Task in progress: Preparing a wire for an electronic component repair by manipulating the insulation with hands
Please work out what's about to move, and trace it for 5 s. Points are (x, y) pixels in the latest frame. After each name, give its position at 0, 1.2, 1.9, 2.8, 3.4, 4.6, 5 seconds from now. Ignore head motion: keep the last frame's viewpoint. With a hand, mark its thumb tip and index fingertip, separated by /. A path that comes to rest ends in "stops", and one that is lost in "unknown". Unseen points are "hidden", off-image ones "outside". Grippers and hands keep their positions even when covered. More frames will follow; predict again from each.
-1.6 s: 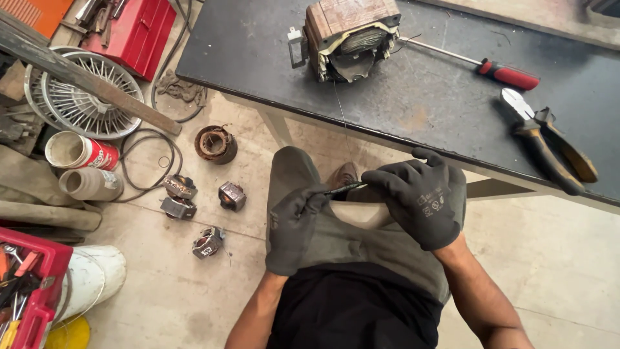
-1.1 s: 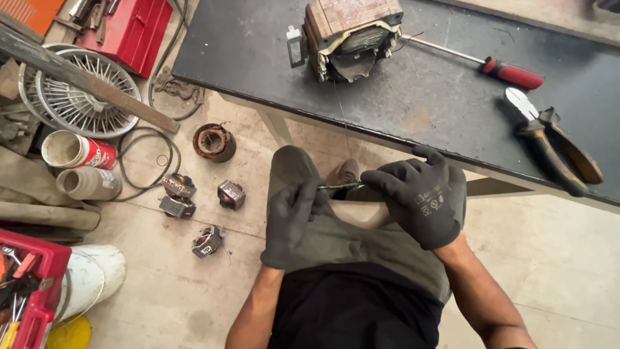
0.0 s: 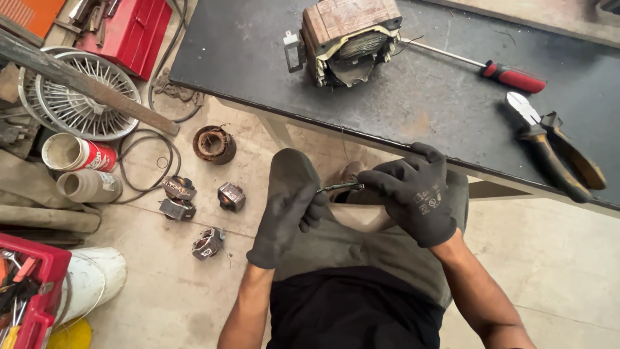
dark twisted wire bundle: (338, 186) (336, 178) (345, 175) (348, 172) (344, 167) (339, 165) (333, 164)
left hand: (313, 186)/(323, 203) (313, 183)/(310, 181) (331, 176)/(334, 168) (345, 176)/(338, 173) (347, 171)/(343, 164) (338, 165)/(329, 169) (316, 176)/(315, 166)
right hand: (375, 183)/(357, 176) (374, 179)/(359, 168) (357, 185)/(357, 167) (357, 171)/(355, 161) (368, 178)/(356, 169) (358, 174)/(369, 160) (365, 164)/(367, 155)

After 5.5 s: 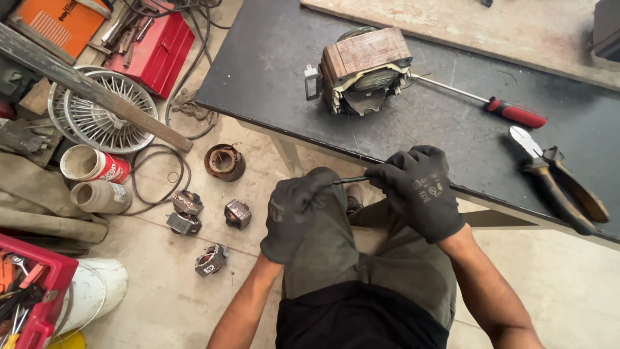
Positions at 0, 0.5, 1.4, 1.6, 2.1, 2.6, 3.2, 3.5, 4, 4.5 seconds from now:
left hand: (335, 188)/(328, 185) (318, 178)/(327, 199) (330, 183)/(328, 193) (335, 193)/(325, 186) (329, 190)/(336, 190) (333, 184)/(319, 186) (330, 174)/(337, 183) (327, 175)/(329, 171) (336, 183)/(327, 189) (331, 188)/(312, 202)
right hand: (381, 188)/(372, 176) (375, 186)/(367, 172) (377, 183)/(373, 172) (384, 175)/(376, 168) (381, 178)/(375, 167) (386, 176)/(377, 162) (389, 172)/(381, 161) (387, 178)/(378, 162) (386, 166)/(371, 157) (385, 172)/(368, 159)

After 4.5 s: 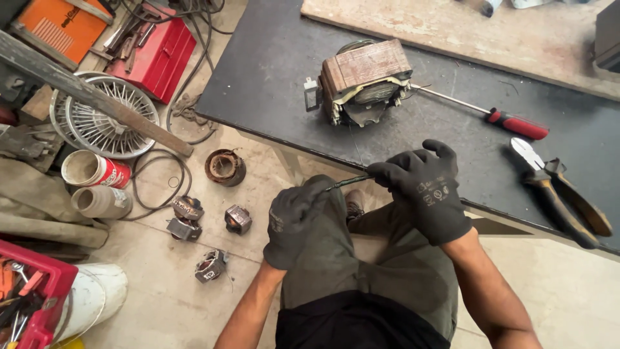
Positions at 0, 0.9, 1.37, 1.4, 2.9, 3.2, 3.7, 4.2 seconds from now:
dark twisted wire bundle: (349, 181) (349, 175) (347, 174) (347, 174) (344, 170) (344, 169) (347, 168) (346, 164)
left hand: (332, 195)/(313, 210) (325, 185)/(329, 175) (316, 174)/(329, 182) (316, 174)/(331, 184) (320, 181)/(327, 182) (317, 198)/(320, 176) (320, 176)/(327, 181) (321, 188)/(321, 170)
right hand: (386, 179)/(369, 167) (382, 169)/(368, 158) (386, 162)/(371, 157) (386, 161)/(371, 157) (372, 166)/(370, 156) (374, 160)/(372, 152) (365, 158)/(370, 150) (366, 149)/(368, 143)

